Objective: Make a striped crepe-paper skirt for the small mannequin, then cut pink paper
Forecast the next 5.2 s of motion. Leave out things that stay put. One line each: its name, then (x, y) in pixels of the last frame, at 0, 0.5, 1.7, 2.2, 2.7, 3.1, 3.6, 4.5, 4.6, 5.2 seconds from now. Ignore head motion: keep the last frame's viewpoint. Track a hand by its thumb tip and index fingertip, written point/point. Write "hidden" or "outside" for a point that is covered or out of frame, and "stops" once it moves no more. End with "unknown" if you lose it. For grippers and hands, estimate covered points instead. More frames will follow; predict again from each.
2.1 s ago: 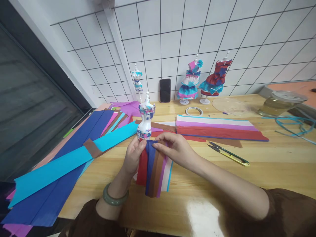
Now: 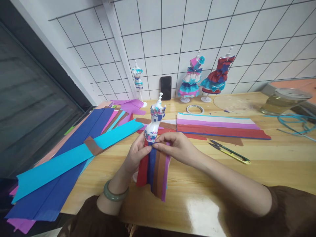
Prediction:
small white mannequin with paper scraps: (152, 130) (152, 130) (155, 130) (154, 130) (147, 128) (146, 128) (148, 129) (152, 130) stops
striped crepe-paper skirt: (154, 170) (155, 170) (159, 170) (158, 168) (155, 167) (154, 174) (158, 171) (163, 175) stops
left hand: (153, 146)/(154, 127) (154, 145)/(155, 128) (156, 144)/(150, 130) (152, 143)/(148, 132) (148, 139)/(146, 128) (147, 140)/(148, 126) (148, 140)/(153, 127) (150, 142)/(156, 130) (151, 142)/(156, 130) (153, 141)/(156, 129)
right hand: (154, 146)/(154, 148) (154, 145)/(154, 147) (156, 143)/(158, 145) (156, 144)/(154, 143) (155, 145)/(153, 145) (154, 148)/(147, 148) (155, 145)/(151, 144) (154, 145)/(155, 146) stops

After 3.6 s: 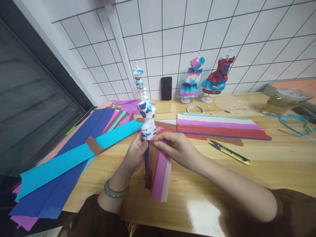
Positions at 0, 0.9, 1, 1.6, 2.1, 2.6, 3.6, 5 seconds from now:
left hand: (148, 140)/(153, 127) (150, 142)/(156, 130) (151, 142)/(156, 130) (153, 141)/(156, 129) (151, 138)/(154, 128) (152, 140)/(156, 130) (153, 142)/(153, 129) (154, 143)/(155, 129)
right hand: (155, 144)/(151, 143) (154, 144)/(155, 146) (155, 144)/(155, 146) (155, 143)/(156, 146) (155, 146)/(151, 144) (155, 146)/(157, 148) (157, 145)/(162, 149) (159, 143)/(160, 146)

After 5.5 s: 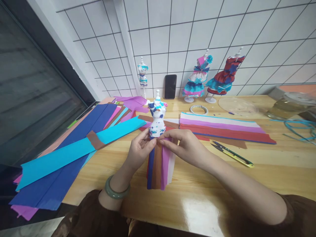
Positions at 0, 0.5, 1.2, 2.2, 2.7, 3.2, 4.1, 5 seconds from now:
small white mannequin with paper scraps: (157, 127) (159, 127) (155, 126) (155, 127) (156, 127) (156, 127) (155, 129) (146, 128)
left hand: (157, 139)/(158, 127) (159, 142)/(158, 127) (157, 138)/(157, 127) (156, 138)/(155, 124) (156, 138)/(154, 124) (157, 139)/(155, 124) (160, 143)/(156, 127) (149, 137)/(147, 127)
right hand: (161, 142)/(158, 144) (163, 141)/(161, 143) (162, 142)/(162, 138) (161, 141)/(163, 144) (161, 141)/(161, 145) (160, 140)/(164, 146) (159, 142)/(165, 144) (161, 145)/(159, 145)

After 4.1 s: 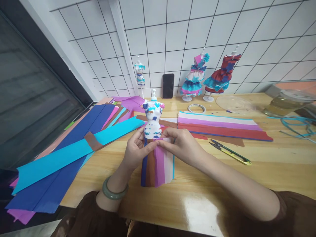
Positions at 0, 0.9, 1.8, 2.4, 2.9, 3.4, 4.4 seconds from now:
small white mannequin with paper scraps: (153, 128) (143, 128) (143, 129) (144, 129) stops
left hand: (157, 143)/(153, 126) (146, 137)/(145, 127) (145, 138)/(144, 127) (145, 137)/(147, 127) (145, 137)/(147, 128) (146, 138)/(148, 129) (148, 137)/(151, 125)
right hand: (156, 142)/(163, 144) (158, 145)/(156, 145) (158, 139)/(157, 142) (157, 139)/(156, 143) (156, 141)/(157, 143) (158, 141)/(162, 147) (155, 142)/(159, 147)

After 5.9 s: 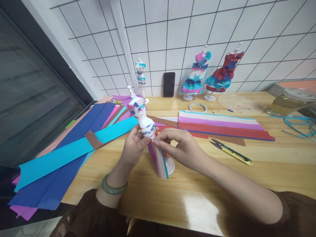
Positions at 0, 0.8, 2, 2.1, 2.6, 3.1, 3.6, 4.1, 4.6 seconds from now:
small white mannequin with paper scraps: (148, 128) (149, 129) (153, 131) (154, 132) (156, 131) (140, 120) (141, 122) (140, 122) (138, 121)
striped crepe-paper skirt: (159, 160) (160, 164) (161, 166) (161, 166) (160, 171) (150, 152) (150, 155) (146, 157) (146, 157)
left hand: (149, 138)/(147, 122) (149, 140)/(149, 126) (150, 142)/(155, 128) (150, 143)/(155, 129) (151, 141)/(158, 130) (138, 124)/(146, 122) (143, 128)/(140, 121) (143, 129)/(139, 122) (142, 127)/(137, 121)
right hand: (156, 143)/(155, 146) (154, 142)/(156, 143) (152, 146)/(171, 136) (153, 146)/(170, 136) (153, 144)/(158, 138) (154, 138)/(163, 147) (147, 148)/(152, 150) (149, 145)/(154, 147) (150, 149)/(150, 150)

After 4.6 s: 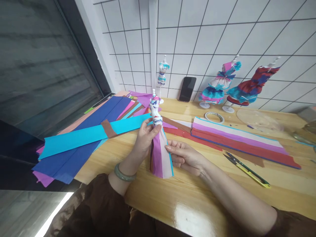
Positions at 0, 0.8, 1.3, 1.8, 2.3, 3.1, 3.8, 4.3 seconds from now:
small white mannequin with paper scraps: (157, 119) (156, 119) (164, 128) (168, 130) (170, 129) (170, 129) (171, 127) (152, 117)
striped crepe-paper skirt: (161, 155) (160, 157) (164, 166) (162, 166) (161, 164) (160, 163) (161, 163) (155, 148)
left hand: (161, 125)/(156, 118) (154, 124)/(160, 122) (160, 134)/(166, 128) (164, 139)/(172, 134) (170, 140)/(176, 135) (170, 136)/(176, 136) (168, 133)/(178, 136) (150, 119)/(161, 122)
right hand: (167, 147)/(165, 149) (173, 139)/(172, 142) (170, 142)/(172, 126) (169, 142)/(171, 127) (171, 139)/(168, 130) (170, 138)/(168, 134) (171, 137)/(169, 135) (164, 147)/(169, 146)

